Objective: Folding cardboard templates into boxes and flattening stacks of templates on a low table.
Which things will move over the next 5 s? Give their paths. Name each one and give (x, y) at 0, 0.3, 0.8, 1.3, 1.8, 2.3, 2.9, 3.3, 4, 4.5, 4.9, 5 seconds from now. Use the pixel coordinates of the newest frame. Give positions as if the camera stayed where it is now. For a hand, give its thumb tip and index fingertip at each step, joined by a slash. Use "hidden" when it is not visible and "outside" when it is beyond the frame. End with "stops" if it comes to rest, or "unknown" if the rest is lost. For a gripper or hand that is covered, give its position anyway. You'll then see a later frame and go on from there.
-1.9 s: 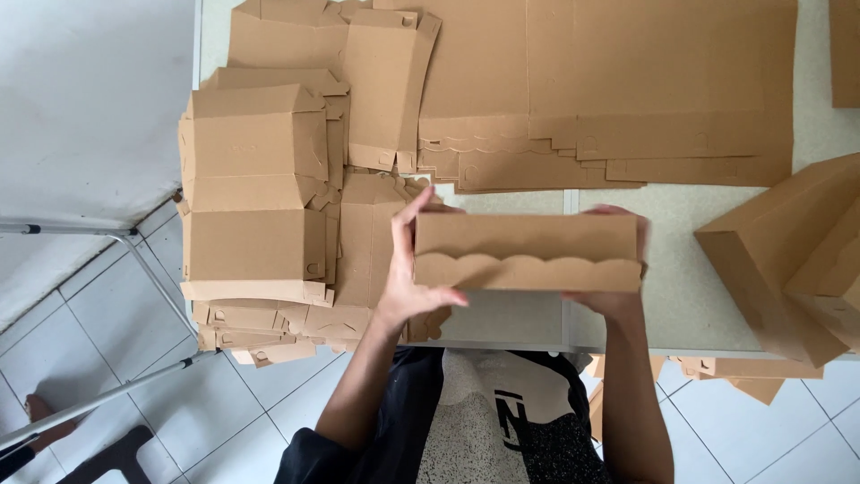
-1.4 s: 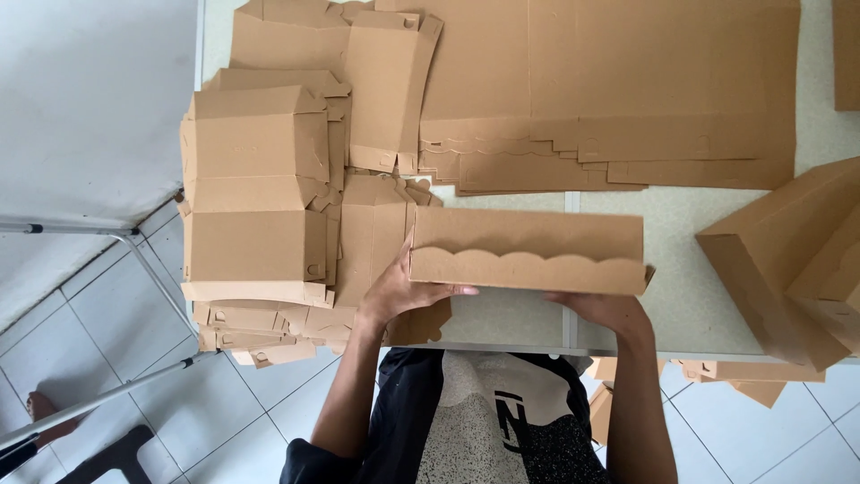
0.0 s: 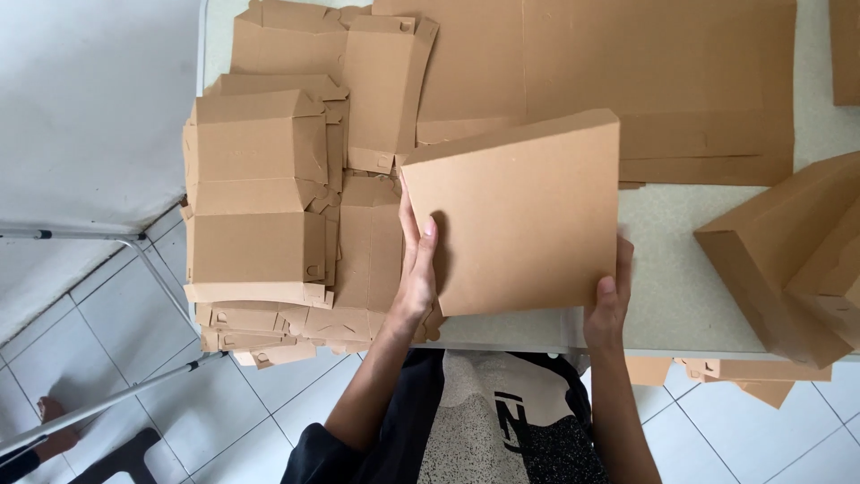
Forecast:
folded brown cardboard box: (517, 215) (527, 210) (517, 176) (588, 206) (593, 183) (585, 183) (622, 164) (719, 134) (743, 115) stops
left hand: (437, 220)/(399, 175) (466, 225)/(427, 185) (459, 209)/(417, 188) (536, 257)/(511, 191) (515, 236)/(493, 186) (521, 234)/(480, 183) (524, 231)/(510, 182) (555, 253)/(562, 206) (551, 254)/(561, 229) (494, 209)/(496, 185) (477, 208)/(476, 178) (476, 209)/(474, 179)
right hand: (610, 282)/(634, 233) (625, 267)/(598, 233) (530, 294)/(527, 244) (537, 279)/(533, 251) (517, 275)/(537, 247) (512, 282)/(518, 257) (554, 264)/(548, 240) (610, 209)/(600, 190) (695, 124)/(649, 101) (510, 203)/(512, 183) (577, 170)/(585, 145) (586, 165)/(600, 133)

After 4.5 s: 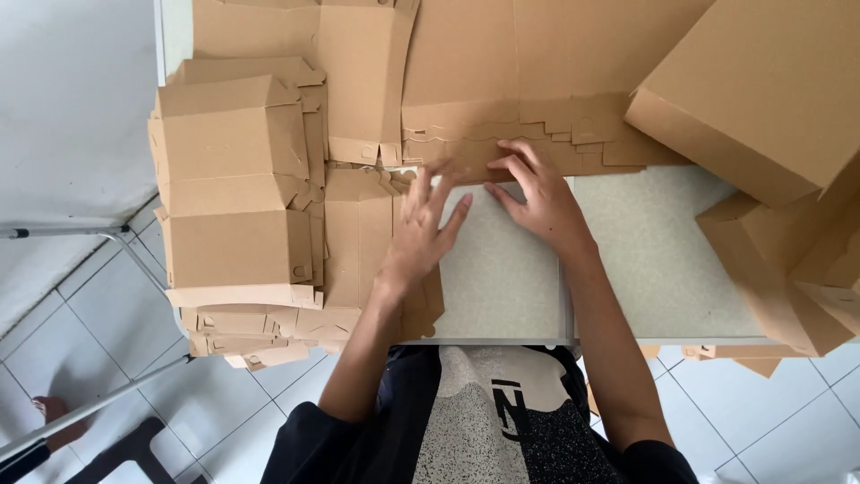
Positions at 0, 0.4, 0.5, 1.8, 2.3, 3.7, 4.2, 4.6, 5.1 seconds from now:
large scalloped cardboard template: (558, 60) (558, 60) (558, 60) (558, 60) (541, 58) (521, 52) (510, 89) (503, 114) (495, 142)
small creased cardboard template: (318, 65) (318, 65) (318, 65) (318, 65) (308, 77) (297, 72) (287, 70) stops
left hand: (472, 196)/(473, 171) (455, 195)/(452, 163) (454, 196)/(451, 164) (452, 198)/(446, 166) (405, 156)/(398, 122) (363, 135)/(354, 108) (377, 146)/(343, 98) (361, 166)/(278, 124) (394, 190)/(389, 185)
right hand: (489, 188)/(490, 166) (557, 149)/(564, 122) (566, 144)/(579, 108) (492, 119)/(460, 83) (484, 113)/(456, 87) outside unknown

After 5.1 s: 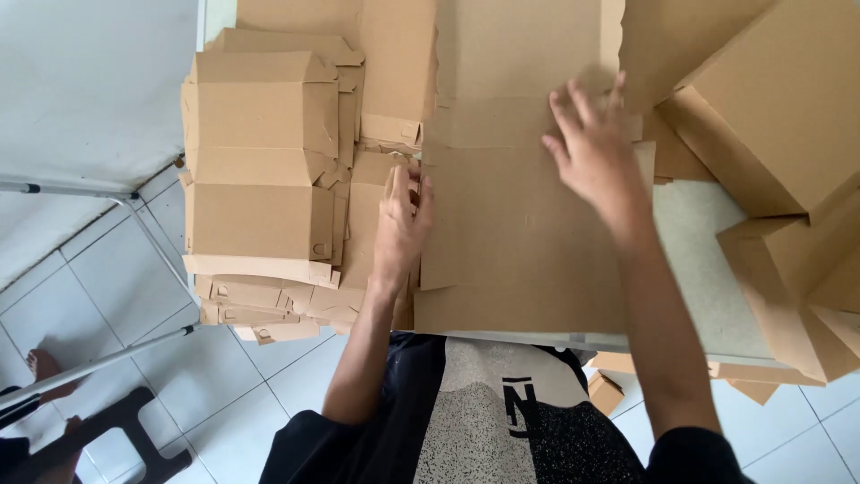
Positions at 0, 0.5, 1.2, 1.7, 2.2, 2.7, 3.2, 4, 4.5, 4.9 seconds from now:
large scalloped cardboard template: (531, 148) (521, 146) (522, 142) (527, 152) (535, 121) (534, 117) stops
left hand: (428, 184)/(424, 179) (482, 200)/(469, 156) (522, 202)/(506, 145) (456, 257)/(446, 244) (498, 223)/(478, 208) (514, 218)/(499, 169) (551, 205)/(553, 156) (546, 201)/(552, 151) stops
right hand: (540, 135)/(548, 91) (502, 210)/(510, 165) (523, 216)/(518, 186) (610, 260)/(649, 221) (630, 210)/(591, 191) (530, 225)/(552, 177) (534, 247)/(541, 210) (553, 176)/(569, 136) (561, 201)/(573, 165) (555, 170)/(579, 132)

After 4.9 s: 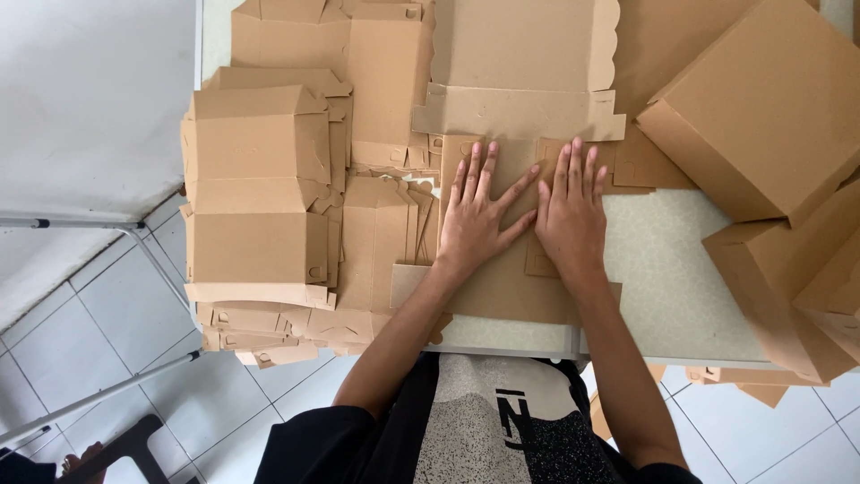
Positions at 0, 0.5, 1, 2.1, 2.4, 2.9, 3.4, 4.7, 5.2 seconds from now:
large scalloped cardboard template: (517, 130) (518, 131) (518, 134) (519, 130) (520, 130) (519, 130) (519, 130) (524, 116) (529, 110)
left hand: (536, 215)/(537, 169) (532, 209)/(536, 168) (482, 171)/(466, 130) (463, 185)/(463, 148) (462, 194)/(465, 157) (460, 216)/(461, 182) (458, 214)/(464, 181) (446, 274)/(416, 251) (444, 260)/(441, 268)
right hand: (542, 186)/(563, 148) (532, 235)/(535, 197) (489, 207)/(493, 152) (474, 221)/(472, 175) (474, 221)/(472, 176) (474, 222)/(471, 176) (472, 224)/(471, 176) (479, 201)/(479, 153) (502, 230)/(481, 192)

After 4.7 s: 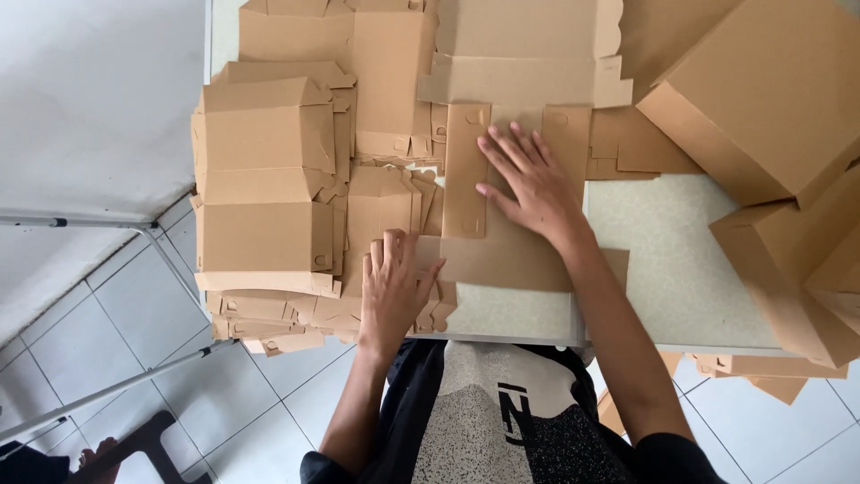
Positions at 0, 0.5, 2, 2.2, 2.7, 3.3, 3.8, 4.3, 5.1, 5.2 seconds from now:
left hand: (444, 261)/(415, 239) (440, 245)/(438, 253) (465, 251)/(469, 217) (472, 192)/(470, 155) (471, 215)/(471, 180) (463, 190)/(460, 156) (466, 144)/(466, 108) (464, 240)/(473, 202) (486, 140)/(481, 104) (487, 140)/(481, 105)
right hand: (477, 189)/(476, 141) (500, 217)/(478, 179) (483, 230)/(474, 189) (482, 230)/(476, 189) (480, 231)/(476, 190) (481, 231)/(475, 190) (481, 229)/(475, 187) (482, 227)/(476, 187) (483, 229)/(485, 187) (471, 244)/(483, 188)

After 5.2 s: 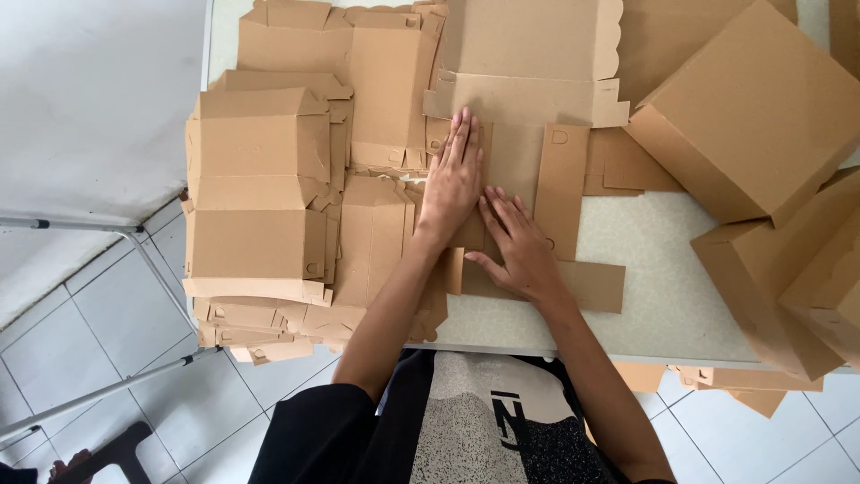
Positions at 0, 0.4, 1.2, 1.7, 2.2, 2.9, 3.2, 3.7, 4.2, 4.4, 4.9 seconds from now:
large scalloped cardboard template: (521, 120) (522, 121) (526, 120) (523, 119) (527, 109) (483, 106) (480, 101) stops
left hand: (480, 152)/(476, 117) (465, 230)/(467, 195) (460, 227)/(468, 191) (479, 239)/(450, 195) (467, 208)/(451, 200) (471, 213)/(466, 171) (505, 230)/(494, 172) (520, 245)/(520, 183) (521, 239)/(520, 179) (518, 235)/(518, 181) (517, 231)/(520, 184)
right hand: (464, 253)/(477, 198) (472, 247)/(477, 202) (466, 253)/(475, 198) (487, 234)/(483, 199) (528, 226)/(519, 206) (563, 254)/(598, 203) (485, 250)/(506, 202) (538, 200)/(533, 171) (525, 159)/(527, 123) (529, 240)/(530, 206) (520, 221)/(528, 187)

